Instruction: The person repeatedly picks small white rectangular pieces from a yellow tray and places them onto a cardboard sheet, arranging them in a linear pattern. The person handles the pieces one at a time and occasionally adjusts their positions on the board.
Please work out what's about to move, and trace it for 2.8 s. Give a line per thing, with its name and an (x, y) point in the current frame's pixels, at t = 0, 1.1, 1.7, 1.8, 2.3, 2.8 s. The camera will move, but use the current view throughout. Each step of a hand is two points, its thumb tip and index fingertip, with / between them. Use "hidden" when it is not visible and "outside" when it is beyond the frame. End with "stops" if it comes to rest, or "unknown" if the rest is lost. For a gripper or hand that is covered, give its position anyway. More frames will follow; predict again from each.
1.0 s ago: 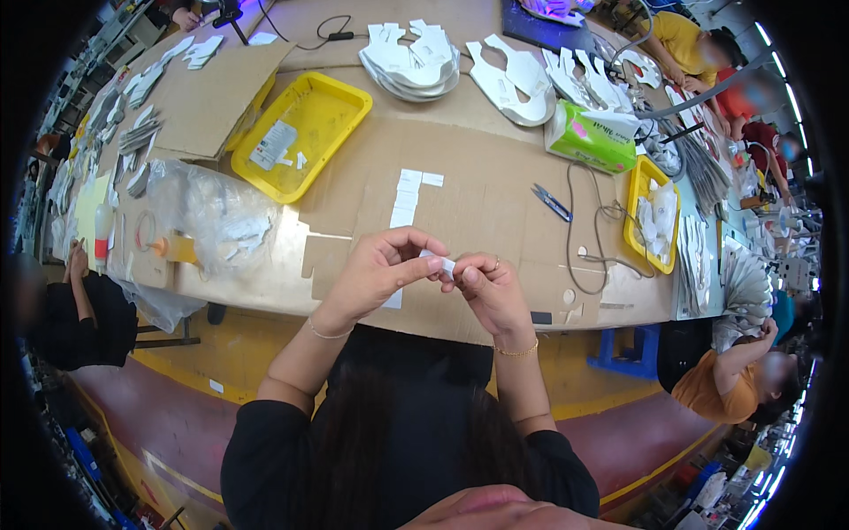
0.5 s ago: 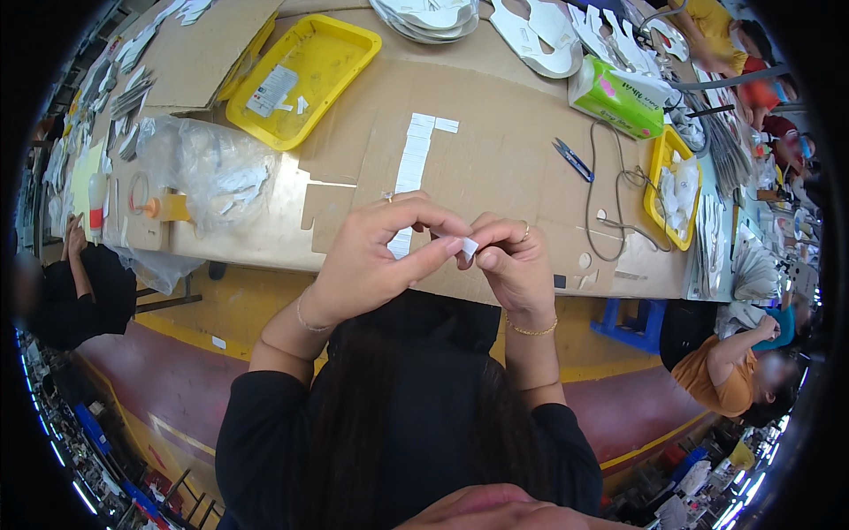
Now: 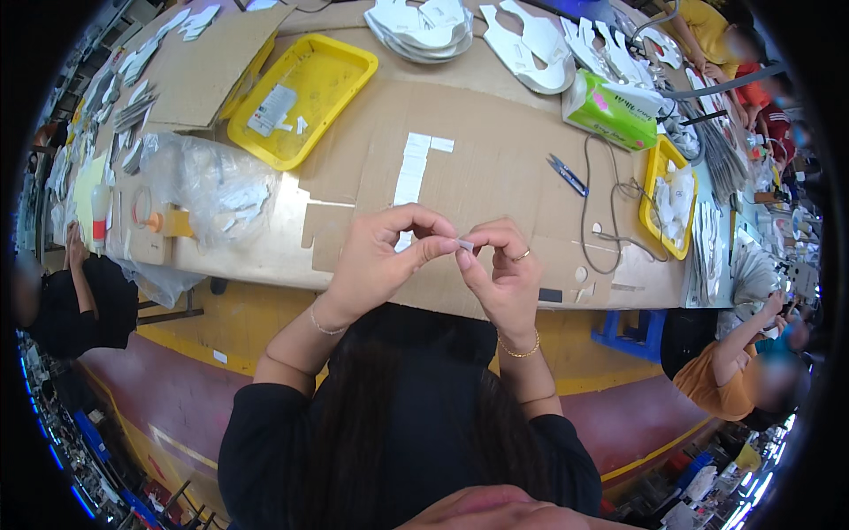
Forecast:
small white rectangular piece: (466, 245) (468, 229) (474, 270) (478, 277) (476, 294) (468, 303)
small white paper slip: hidden (467, 200) (480, 219) (481, 226) (486, 249) (481, 260)
left hand: (446, 245)/(446, 234) (462, 239)/(464, 201) (455, 268)/(480, 229) (455, 274)/(484, 237) (456, 291)/(491, 264) (435, 298)/(493, 263)
right hand: (456, 253)/(464, 238) (475, 233)/(476, 224) (478, 280)/(472, 267) (479, 290)/(475, 274) (470, 313)/(473, 287) (456, 315)/(473, 292)

